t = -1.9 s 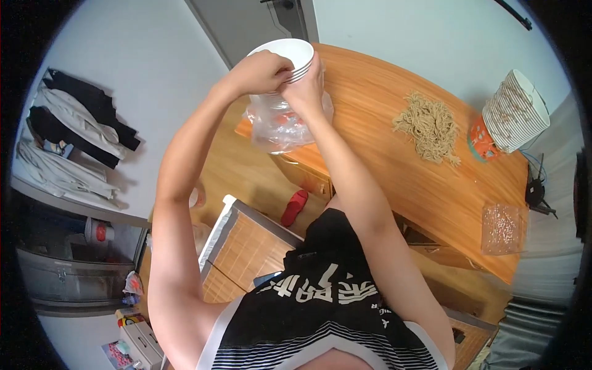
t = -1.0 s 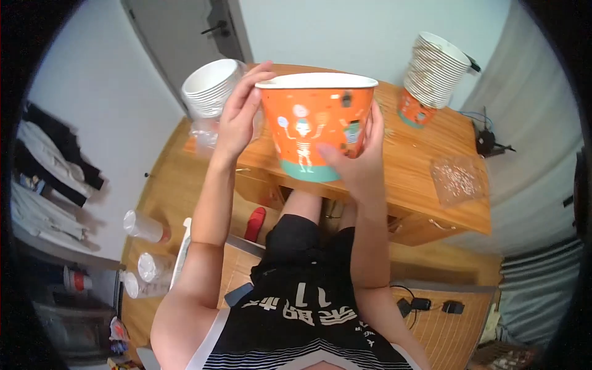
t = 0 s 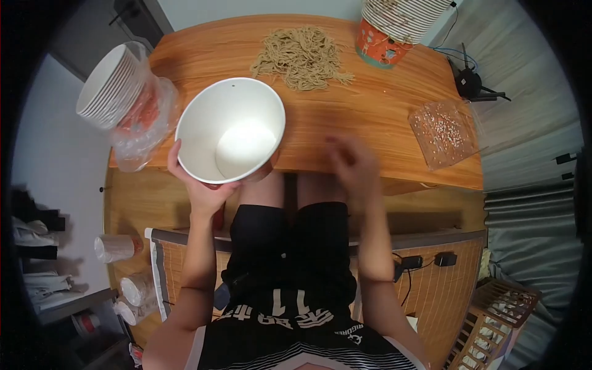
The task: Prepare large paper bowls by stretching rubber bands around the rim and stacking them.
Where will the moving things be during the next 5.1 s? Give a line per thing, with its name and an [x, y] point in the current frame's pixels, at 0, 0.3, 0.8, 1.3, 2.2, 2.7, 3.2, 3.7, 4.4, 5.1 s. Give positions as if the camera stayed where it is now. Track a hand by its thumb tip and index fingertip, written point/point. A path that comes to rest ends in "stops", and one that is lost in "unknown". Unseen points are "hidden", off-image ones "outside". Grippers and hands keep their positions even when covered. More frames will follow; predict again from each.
large orange paper bowl: [231, 132] [239, 107] [236, 126] [235, 123] [235, 123] [235, 123] [235, 123] [235, 123] [239, 128] [231, 125]
piece of tan twine: hidden hidden hidden hidden [389, 212] [276, 184] [250, 204] [217, 205] [215, 194] [222, 184]
left hand: [242, 180]/[173, 141] [221, 164]/[158, 142] [186, 192]/[172, 179] [162, 203]/[151, 181] [428, 254]/[460, 103] [289, 191]/[300, 177] [256, 208]/[257, 198] [224, 198]/[215, 194] [222, 184]/[214, 181] [232, 170]/[224, 171]
right hand: [327, 153]/[331, 134] [372, 82]/[371, 77] [345, 47]/[351, 50] [358, 31]/[364, 30] [444, 220]/[443, 209] [305, 206]/[320, 159] [275, 194]/[278, 187] [256, 170]/[266, 169] [257, 152]/[252, 146] [253, 146]/[255, 137]

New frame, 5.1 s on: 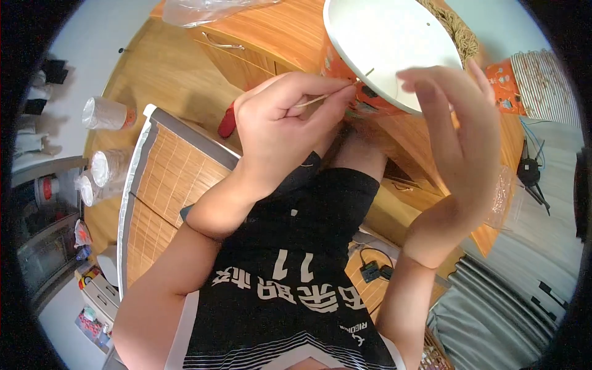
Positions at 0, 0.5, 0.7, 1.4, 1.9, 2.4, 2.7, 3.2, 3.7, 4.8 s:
piece of tan twine: [319, 99] [346, 92] [338, 83] [344, 78] [343, 87] [352, 82] [357, 83] [354, 79] [359, 86] [376, 82]
left hand: [345, 92]/[337, 86] [354, 107]/[344, 92] [320, 95]/[316, 74] [316, 80]/[318, 70] [334, 90]/[339, 90] [336, 91]/[341, 83] [340, 91]/[346, 82] [350, 96]/[353, 83] [334, 97]/[344, 87] [351, 92]/[356, 73]
right hand: [411, 91]/[410, 82] [387, 53]/[393, 49] [379, 78]/[386, 67] [307, 128]/[335, 101] [313, 118]/[298, 111] [335, 106]/[349, 97] [361, 103]/[368, 99] [361, 88]/[366, 76] [374, 99]/[367, 86] [383, 85]/[387, 76]

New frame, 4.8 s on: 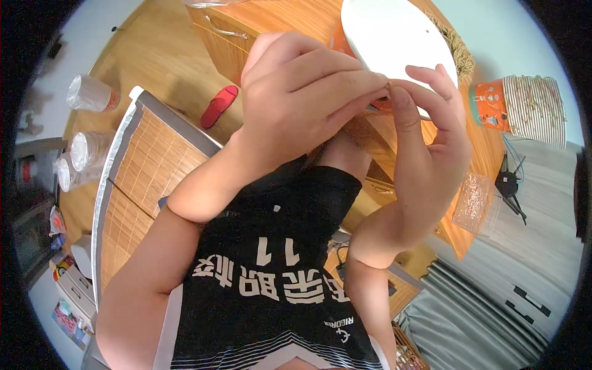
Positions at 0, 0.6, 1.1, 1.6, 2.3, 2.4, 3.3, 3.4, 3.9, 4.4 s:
large orange paper bowl: [396, 52] [396, 52] [396, 52] [396, 52] [396, 52] [396, 52] [400, 55] [401, 56] [405, 59] [410, 66]
piece of tan twine: [388, 89] [371, 78] [335, 86] [355, 84] [409, 63] [410, 65] [435, 61] [435, 61] [438, 62] [422, 66]
left hand: [362, 94]/[373, 78] [350, 84]/[354, 68] [336, 75]/[338, 69] [353, 59]/[352, 54] [371, 51]/[394, 14] [365, 62]/[391, 30] [359, 77]/[374, 67] [352, 73]/[366, 66] [359, 73]/[370, 65] [362, 64]/[372, 62]
right hand: [395, 93]/[398, 85] [369, 89]/[377, 81] [377, 90]/[386, 77] [317, 106]/[310, 88] [410, 70]/[421, 74] [415, 72]/[426, 75] [447, 67]/[449, 61] [450, 66]/[450, 61] [456, 69]/[455, 63] [439, 67]/[446, 62]

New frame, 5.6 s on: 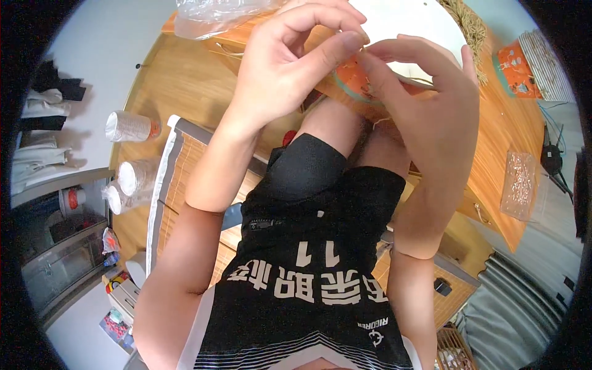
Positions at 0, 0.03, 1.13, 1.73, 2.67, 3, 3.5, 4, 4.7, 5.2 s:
large orange paper bowl: [396, 44] [397, 43] [404, 39] [402, 39] [410, 29] [410, 29] [427, 37] [413, 44] [430, 52] [424, 49]
piece of tan twine: [368, 51] [369, 50] [378, 84] [385, 95] [377, 214] [432, 41] [465, 24] [501, 9] [374, 20] [350, 14]
left hand: [349, 52]/[359, 48] [346, 56]/[357, 52] [362, 56]/[372, 45] [366, 62]/[375, 53] [408, 183]/[439, 133] outside/[406, 24] unknown
right hand: [369, 69]/[381, 59] [367, 71]/[379, 61] [393, 75]/[401, 62] [412, 83]/[421, 80] [422, 200]/[444, 195] [470, 66]/[470, 51] [390, 82]/[374, 56] [457, 90]/[463, 63] [425, 110]/[434, 89] [415, 103]/[419, 93]

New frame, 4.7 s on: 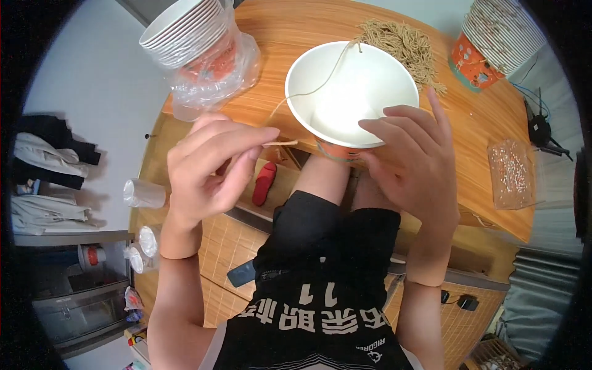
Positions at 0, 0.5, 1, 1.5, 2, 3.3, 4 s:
large orange paper bowl: [352, 98] [350, 97] [335, 97] [332, 97] [345, 94] stops
piece of tan twine: [291, 96] [286, 89] [275, 101] [274, 93] [285, 86] [302, 78] [290, 80]
left hand: [262, 146]/[269, 135] [284, 149]/[284, 145] [289, 145]/[288, 143] [301, 140]/[299, 138] [309, 139]/[306, 136] [308, 124]/[315, 127] [293, 130]/[292, 124]
right hand: [368, 148]/[366, 129] [359, 145]/[357, 137] [341, 124]/[348, 123] [339, 128]/[348, 126] [327, 117]/[333, 114] [306, 163]/[296, 159] [281, 154]/[294, 125]

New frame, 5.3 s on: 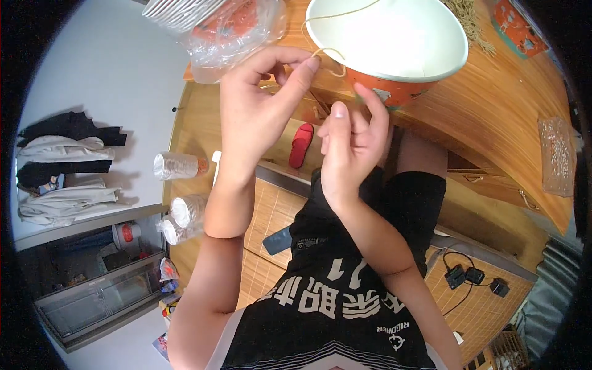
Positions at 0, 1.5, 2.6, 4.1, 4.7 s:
piece of tan twine: [314, 19] [353, 16] [363, 19] [337, 22] [331, 27]
left hand: [312, 66]/[308, 61] [325, 59]/[328, 57] [340, 54]/[344, 48] [354, 71]/[351, 58] [346, 75]/[341, 60]
right hand: [333, 104]/[346, 85] [311, 76]/[309, 72] [349, 78]/[351, 66] [368, 60]/[353, 51] [359, 52]/[344, 38]

